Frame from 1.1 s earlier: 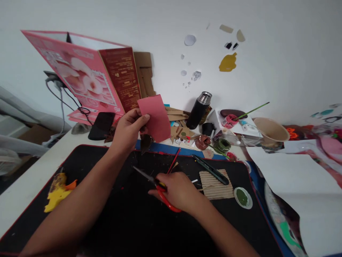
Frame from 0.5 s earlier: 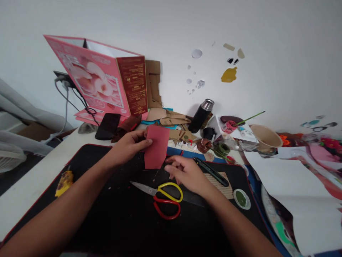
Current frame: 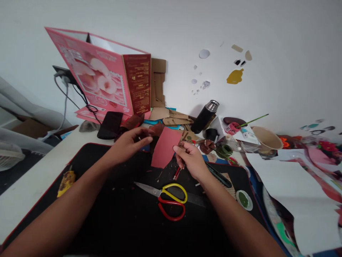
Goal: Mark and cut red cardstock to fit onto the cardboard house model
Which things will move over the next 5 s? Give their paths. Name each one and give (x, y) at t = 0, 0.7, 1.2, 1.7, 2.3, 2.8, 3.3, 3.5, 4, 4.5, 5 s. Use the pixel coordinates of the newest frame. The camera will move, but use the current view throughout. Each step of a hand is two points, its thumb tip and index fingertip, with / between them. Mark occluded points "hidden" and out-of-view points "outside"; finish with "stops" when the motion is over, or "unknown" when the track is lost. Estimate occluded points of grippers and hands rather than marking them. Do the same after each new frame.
red cardstock piece: (166, 147) (159, 131) (157, 132) (159, 132) (160, 136) (160, 137) (159, 136) (159, 136) (157, 136) (149, 136) (153, 135)
left hand: (154, 139)/(154, 135) (150, 143)/(151, 132) (152, 146)/(153, 134) (151, 147)/(152, 138) (151, 146)/(151, 139) (151, 145)/(150, 138) (150, 144)/(149, 139) (150, 144)/(149, 140) (149, 144)/(149, 141) stops
right hand: (173, 146)/(177, 152) (165, 133)/(167, 138) (163, 134)/(163, 138) (165, 135)/(164, 138) (161, 140)/(166, 146) (159, 142)/(164, 147) (159, 142)/(164, 146) (159, 142)/(164, 145) (158, 142)/(164, 141) (160, 142)/(164, 143) (158, 140)/(160, 140)

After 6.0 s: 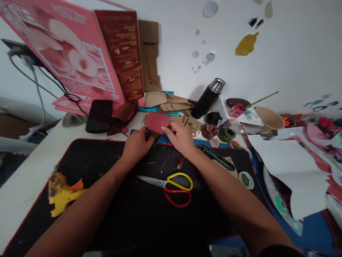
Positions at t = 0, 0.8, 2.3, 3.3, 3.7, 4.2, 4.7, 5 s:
red cardstock piece: (158, 123) (157, 124) (169, 138) (114, 109) (117, 110) (123, 118) (179, 132) (192, 116)
red and yellow handled scissors: (165, 184) (165, 184) (165, 184) (164, 184) (164, 186) (165, 184) (191, 154) (191, 148)
left hand: (150, 136)/(148, 134) (157, 138)/(151, 134) (148, 126)/(150, 123) (113, 108)/(112, 113) (117, 109)/(114, 115) (123, 113)/(122, 115) (184, 128)/(178, 130) (196, 110)/(186, 117)
right hand: (163, 126)/(165, 131) (163, 126)/(165, 131) (175, 136)/(176, 142) (178, 198)/(172, 186) (178, 197)/(173, 187) (178, 201)/(173, 191) (197, 158)/(187, 148) (194, 150)/(183, 150)

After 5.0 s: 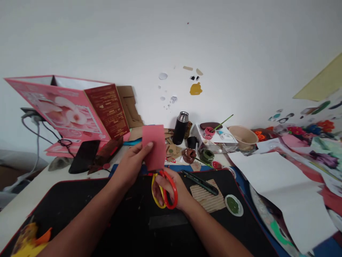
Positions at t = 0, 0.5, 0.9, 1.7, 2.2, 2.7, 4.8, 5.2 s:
red cardstock piece: (154, 146) (147, 135) (147, 137) (147, 138) (150, 140) (149, 140) stops
red and yellow handled scissors: (161, 176) (172, 166) (172, 168) stops
left hand: (154, 141)/(152, 147) (149, 136)/(146, 143) (150, 138)/(146, 144) (151, 139)/(148, 146) (151, 140)/(149, 147) (151, 140)/(150, 146) (152, 143)/(151, 148) (153, 143)/(151, 149)
right hand: (157, 177)/(155, 179) (176, 173)/(161, 167) (169, 171)/(163, 172) (166, 173)/(162, 175) (166, 174)/(161, 176) (165, 174)/(161, 176) (163, 173)/(166, 178) (163, 174)/(165, 180)

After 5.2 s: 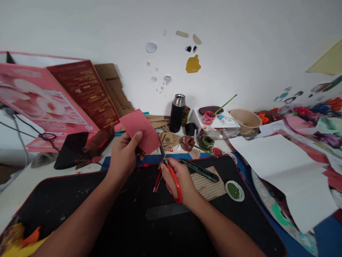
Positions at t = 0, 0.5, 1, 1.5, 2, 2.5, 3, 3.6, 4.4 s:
red cardstock piece: (141, 131) (141, 132) (140, 131) (141, 133) (137, 132) (148, 137) (149, 138) (150, 138) (111, 123)
red and yellow handled scissors: (166, 162) (165, 163) (165, 165) (169, 160) (163, 164) (168, 162) (169, 161) (170, 162) (146, 189)
left hand: (142, 131)/(141, 139) (143, 132)/(142, 140) (141, 132)/(141, 141) (143, 133)/(143, 141) (139, 131)/(138, 139) (150, 137)/(148, 144) (152, 138)/(150, 145) (152, 138)/(151, 145) (109, 123)/(111, 129)
right hand: (157, 165)/(160, 171) (156, 166)/(159, 172) (155, 170)/(155, 169) (163, 161)/(162, 169) (158, 175)/(153, 167) (161, 163)/(162, 172) (161, 161)/(165, 173) (161, 160)/(166, 173) (134, 204)/(150, 197)

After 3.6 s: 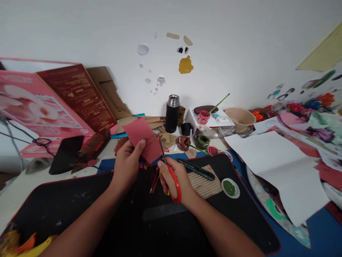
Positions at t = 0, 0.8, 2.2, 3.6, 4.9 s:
red cardstock piece: (144, 139) (103, 126) (122, 150) stops
red and yellow handled scissors: (165, 162) (143, 190) (135, 208) stops
left hand: (146, 140)/(146, 146) (101, 126)/(104, 132) (109, 150)/(114, 144) (120, 165)/(121, 155) (121, 165)/(121, 158)
right hand: (156, 161)/(161, 174) (130, 206)/(146, 198) (129, 144)/(139, 150) (126, 154)/(136, 159) (125, 153)/(132, 154)

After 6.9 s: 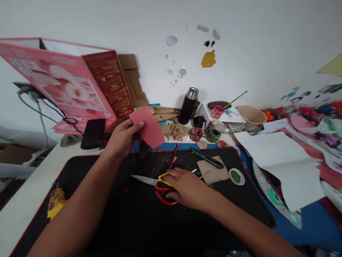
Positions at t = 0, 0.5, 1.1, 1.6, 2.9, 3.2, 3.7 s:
red cardstock piece: (148, 127) (154, 124) (163, 123) (164, 126) (143, 114) (150, 118) (159, 124)
red and yellow handled scissors: (157, 183) (157, 181) (180, 140) (173, 147) (165, 165) (166, 166) (169, 163)
left hand: (147, 123)/(144, 124) (152, 119)/(149, 121) (161, 117)/(155, 121) (164, 119)/(161, 122) (141, 106)/(137, 108) (151, 110)/(147, 111) (162, 117)/(159, 117)
right hand: (168, 196)/(162, 183) (170, 194)/(167, 189) (191, 150)/(186, 150) (175, 149)/(171, 152) (166, 176)/(155, 170) (161, 175)/(156, 169) (164, 170)/(159, 167)

